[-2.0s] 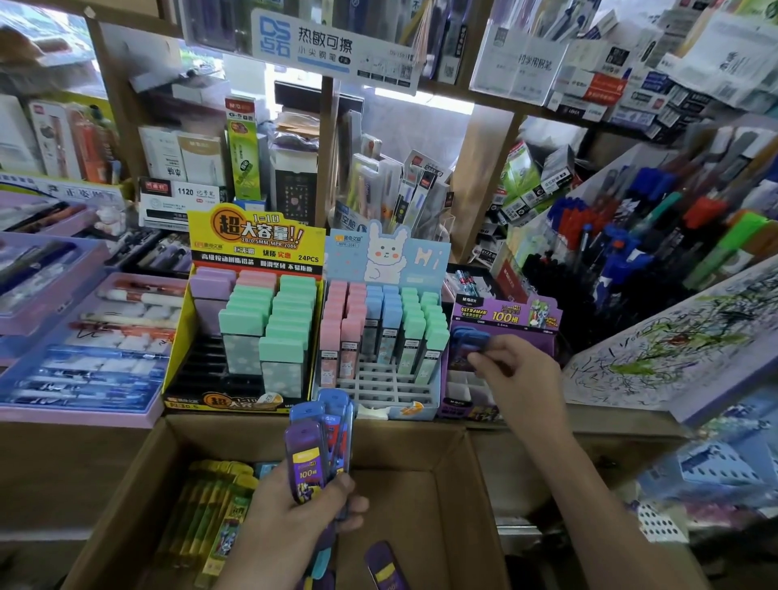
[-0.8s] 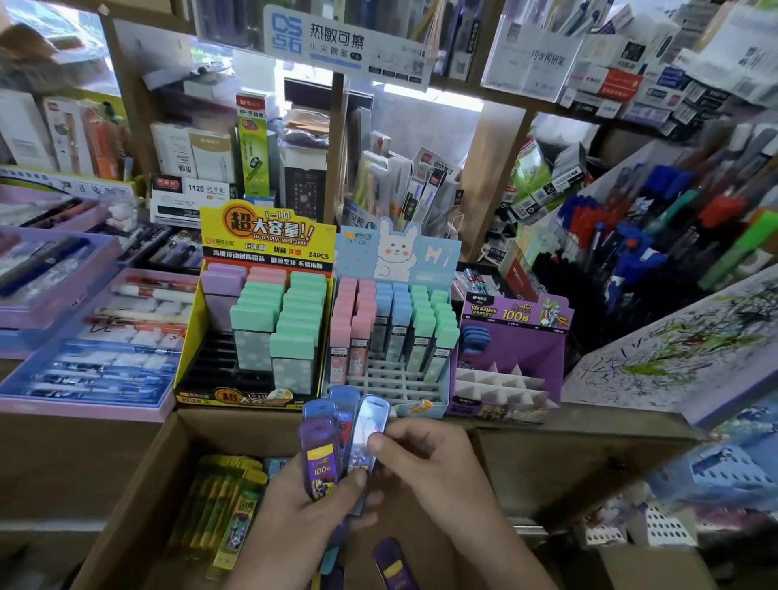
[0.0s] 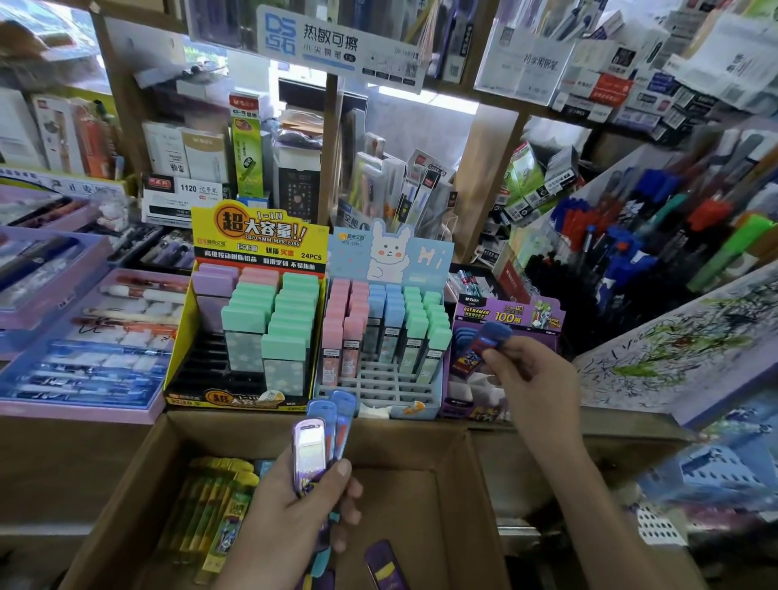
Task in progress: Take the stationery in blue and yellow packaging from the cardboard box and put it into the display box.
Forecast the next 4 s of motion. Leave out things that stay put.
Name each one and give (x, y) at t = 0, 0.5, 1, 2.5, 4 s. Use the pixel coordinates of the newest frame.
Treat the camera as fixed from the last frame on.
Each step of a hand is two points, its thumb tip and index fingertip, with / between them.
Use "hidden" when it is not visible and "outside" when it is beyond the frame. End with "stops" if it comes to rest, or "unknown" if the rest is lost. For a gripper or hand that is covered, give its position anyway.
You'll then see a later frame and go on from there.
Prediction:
blue pencil lead case: (479, 349) (463, 361) (463, 353) (463, 353) hidden
blue pencil lead case: (342, 428) (343, 429) (342, 428) (480, 359) (464, 365)
blue pencil lead case: (325, 420) (326, 423) (323, 423) (332, 423) (365, 445)
left hand: (347, 462)/(346, 448) (349, 463)/(346, 448) (347, 461)/(347, 450) (337, 452)/(340, 449) (331, 455)/(347, 445)
right hand: (490, 357)/(487, 347) (469, 361)/(475, 362) (475, 360)/(491, 356) (491, 363)/(489, 354) (381, 423)/(378, 434)

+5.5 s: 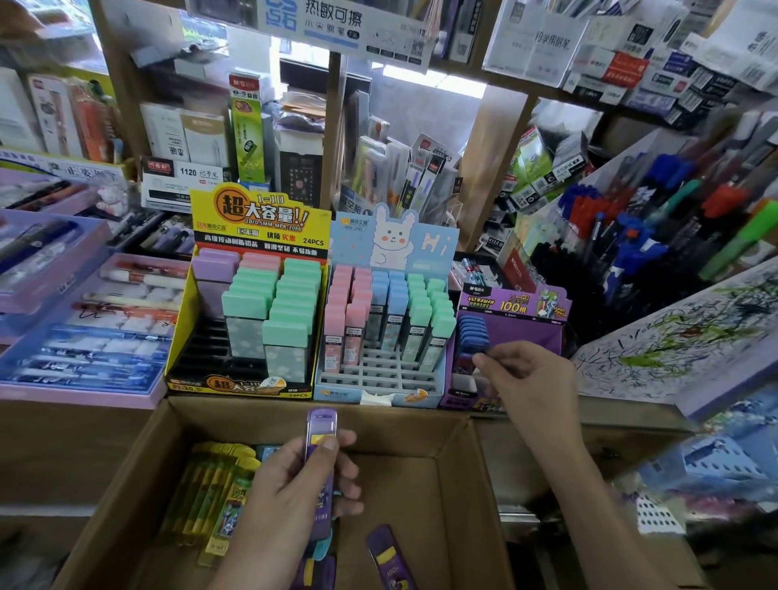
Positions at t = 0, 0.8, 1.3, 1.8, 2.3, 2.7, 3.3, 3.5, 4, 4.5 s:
purple pencil lead case: (320, 468) (355, 427) (493, 307) (524, 309) (501, 337) (497, 344) (496, 355) stops
purple pencil lead case: (391, 563) (391, 563) (391, 563) (391, 563) (391, 563) (391, 563) (391, 563) (391, 563) (399, 586) (376, 546)
purple pencil lead case: (310, 574) (310, 574) (310, 574) (310, 574) (310, 574) (310, 574) (310, 574) (310, 574) (310, 574) (285, 576)
left hand: (333, 440)/(353, 439) (374, 415)/(387, 412) (512, 296)/(520, 290) (535, 302)/(536, 292) (510, 320)/(515, 301) (509, 331)/(512, 295) (461, 328)/(465, 323) (355, 412)/(361, 405) (275, 573)/(281, 500) (270, 589)/(271, 526)
right hand: (477, 356)/(483, 355) (443, 420)/(451, 414) (439, 426)/(446, 421) (435, 430)/(436, 432) (436, 430)/(436, 429) (437, 432)/(437, 435) (424, 440)/(425, 441) (396, 471)/(401, 470) outside/(393, 529) (354, 560)/(364, 547)

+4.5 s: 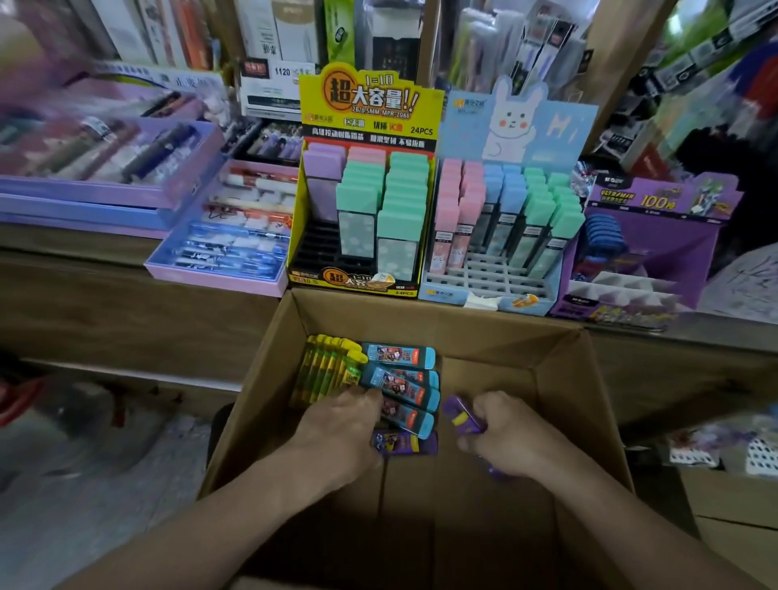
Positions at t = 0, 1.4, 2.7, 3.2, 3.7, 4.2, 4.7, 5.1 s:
purple pencil lead case: (475, 434) (351, 361) (380, 360) (441, 351) (481, 326) (469, 331) (473, 332) (474, 335)
purple pencil lead case: (399, 443) (368, 352) (393, 356) hidden hidden hidden hidden hidden
teal pencil lead case: (401, 416) (401, 416) (414, 402) (492, 362) (651, 292) outside (748, 218) (748, 207)
teal pencil lead case: (402, 388) (402, 388) (411, 394) (465, 363) (508, 318) (497, 322) (501, 324) (503, 327)
left hand: (383, 452)/(381, 405) (366, 388)/(368, 380) (392, 389)/(392, 369) (468, 391)/(469, 362) (509, 358)/(509, 333) (498, 365)/(494, 340) (503, 368)/(495, 338) (503, 373)/(496, 347)
right hand: (456, 442)/(466, 432) (413, 395)/(417, 344) (417, 398)/(413, 380) (491, 359)/(488, 331) (608, 304)/(602, 307) (717, 250)/(727, 236) (671, 256)/(666, 248) (661, 250)/(669, 283)

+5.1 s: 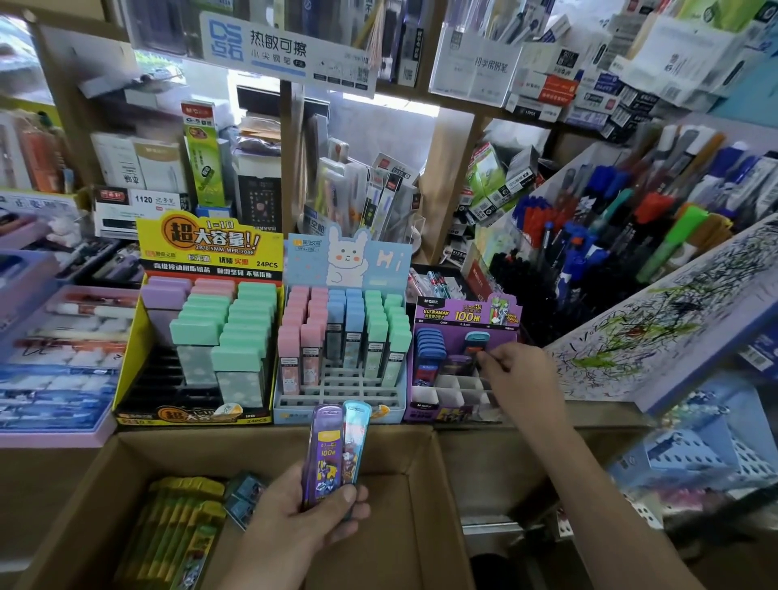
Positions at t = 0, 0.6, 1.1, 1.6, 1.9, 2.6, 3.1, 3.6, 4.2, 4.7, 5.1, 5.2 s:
purple pencil lead case: (326, 459) (326, 456) (334, 458) (323, 457) (336, 461) (335, 463) (347, 468) (361, 467) (463, 386) (465, 356) (456, 353) (456, 353)
purple pencil lead case: hidden hidden hidden hidden (322, 456) (321, 456) (330, 456) (331, 462) (325, 471) stops
teal pencil lead case: (354, 445) (355, 447) (367, 451) (448, 394) (494, 361) (478, 355) (479, 362) stops
left hand: (354, 498)/(348, 468) (353, 493)/(351, 464) (363, 501)/(360, 465) (347, 489)/(353, 466) (341, 473)/(357, 472) (339, 476)/(356, 474) (342, 470)/(360, 468) (351, 479)/(360, 458) (335, 466)/(354, 471) (338, 475)/(352, 479) stops
right hand: (481, 352)/(490, 381) (483, 361)/(483, 364) (378, 424)/(379, 433) (466, 388)/(457, 373) (512, 359)/(510, 347) (484, 357)/(481, 372) (483, 359)/(479, 370) (384, 422)/(383, 416) (486, 367)/(488, 360) (482, 345)/(482, 334) (464, 349)/(467, 337) (466, 348)/(470, 336)

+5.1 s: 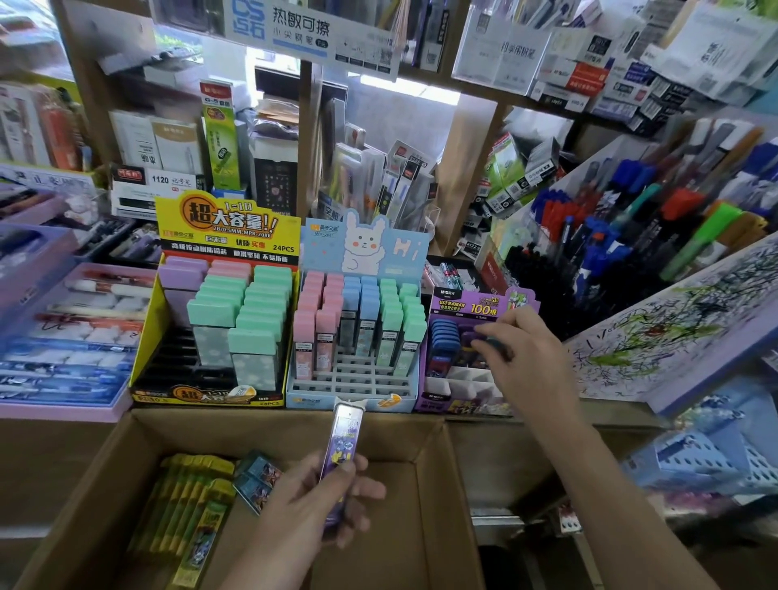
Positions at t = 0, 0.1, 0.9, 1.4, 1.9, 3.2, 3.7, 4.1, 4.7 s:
purple pencil lead case: (340, 459) (341, 460) (336, 437) (392, 358) (451, 343) (469, 340) (468, 350) stops
teal pencil lead case: (261, 471) (261, 471) (261, 471) (261, 471) (261, 471) (261, 471) (261, 471) (261, 471) (290, 484)
teal pencil lead case: (252, 490) (252, 490) (252, 490) (252, 490) (252, 490) (252, 490) (252, 490) (252, 490) (285, 512)
bunch of yellow pencil lead cases: (202, 527) (202, 527) (202, 527) (202, 527) (202, 527) (202, 527) (202, 527) (202, 527) (210, 510)
left hand: (354, 465)/(365, 467) (354, 465)/(365, 467) (339, 455)/(350, 452) (397, 368)/(397, 352) (461, 333)/(462, 320) (483, 333)/(480, 315) (468, 319)/(473, 313) (316, 383)/(317, 382) (221, 536)/(204, 485)
right hand: (479, 342)/(483, 329) (481, 340)/(485, 329) (435, 437)/(440, 427) (436, 439)/(443, 432) (434, 437)/(441, 432) (436, 437)/(444, 429) (436, 438)/(444, 428) (400, 450)/(399, 444) (258, 519)/(278, 483)

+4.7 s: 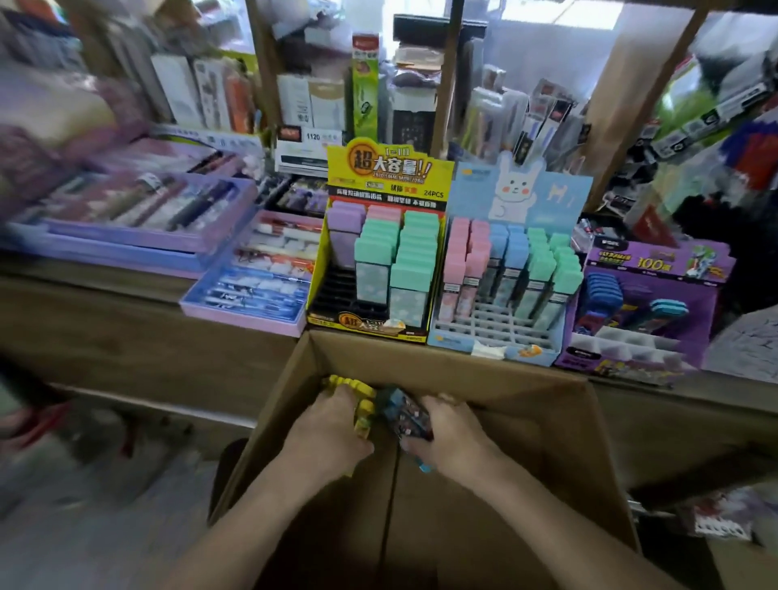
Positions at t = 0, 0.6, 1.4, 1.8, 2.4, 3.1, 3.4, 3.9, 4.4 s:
teal pencil lead case: (413, 417) (400, 424) (406, 443) (421, 446) (452, 435) (555, 405) (559, 401) (611, 375) (696, 306)
teal pencil lead case: (410, 439) (398, 434) (399, 453) (416, 456) (446, 445) (539, 405) (536, 397) (527, 388) (518, 392)
bunch of yellow pencil lead cases: (361, 420) (357, 424) (382, 416) (392, 440) (420, 427) (504, 399) (500, 401) (489, 395) (485, 399)
left hand: (372, 442)/(356, 400) (354, 436)/(341, 390) (384, 431)/(365, 423) (404, 450)/(382, 429) (454, 436)/(427, 404) (543, 415)/(547, 391) (541, 419)/(531, 395) (532, 408)/(518, 392) (522, 409)/(511, 390)
right hand: (399, 436)/(413, 411) (398, 447)/(403, 414) (405, 423)/(410, 412) (408, 429)/(410, 419) (438, 421)/(431, 407) (543, 385)/(530, 364) (549, 386)/(546, 353) (633, 351)/(627, 340) (736, 303)/(732, 283)

